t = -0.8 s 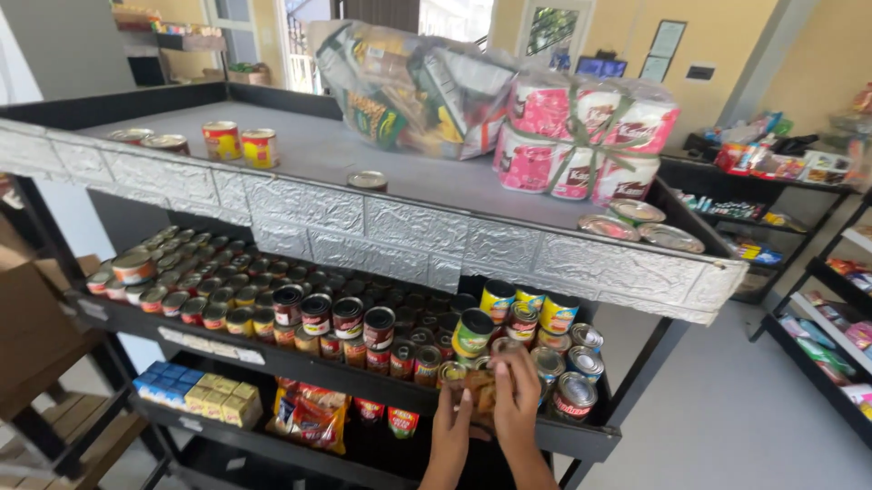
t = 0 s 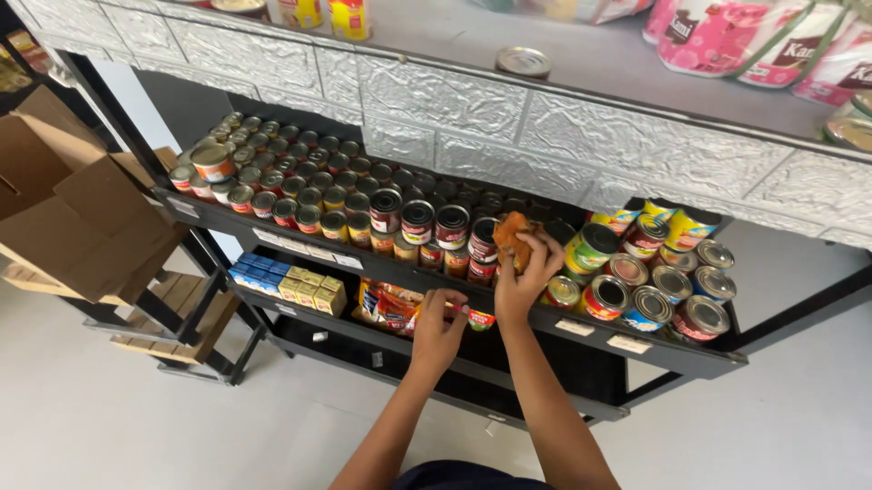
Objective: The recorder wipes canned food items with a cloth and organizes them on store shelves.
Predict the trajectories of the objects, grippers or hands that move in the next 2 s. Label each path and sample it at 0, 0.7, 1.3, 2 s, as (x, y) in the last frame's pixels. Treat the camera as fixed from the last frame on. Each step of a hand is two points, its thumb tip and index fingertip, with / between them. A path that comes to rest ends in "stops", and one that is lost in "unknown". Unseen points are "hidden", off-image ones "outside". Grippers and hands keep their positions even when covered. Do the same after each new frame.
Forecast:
orange-brown cloth: (514, 235) (498, 261) (506, 316) (488, 340)
small red-labeled can: (484, 240) (485, 275) (498, 321) (478, 347)
left hand: (466, 308)/(461, 298) (502, 280)/(490, 242) (528, 342)/(502, 281) (502, 360)/(478, 294)
right hand: (511, 251)/(521, 235) (483, 268)/(500, 259) (525, 327)/(520, 323) (503, 346)/(496, 333)

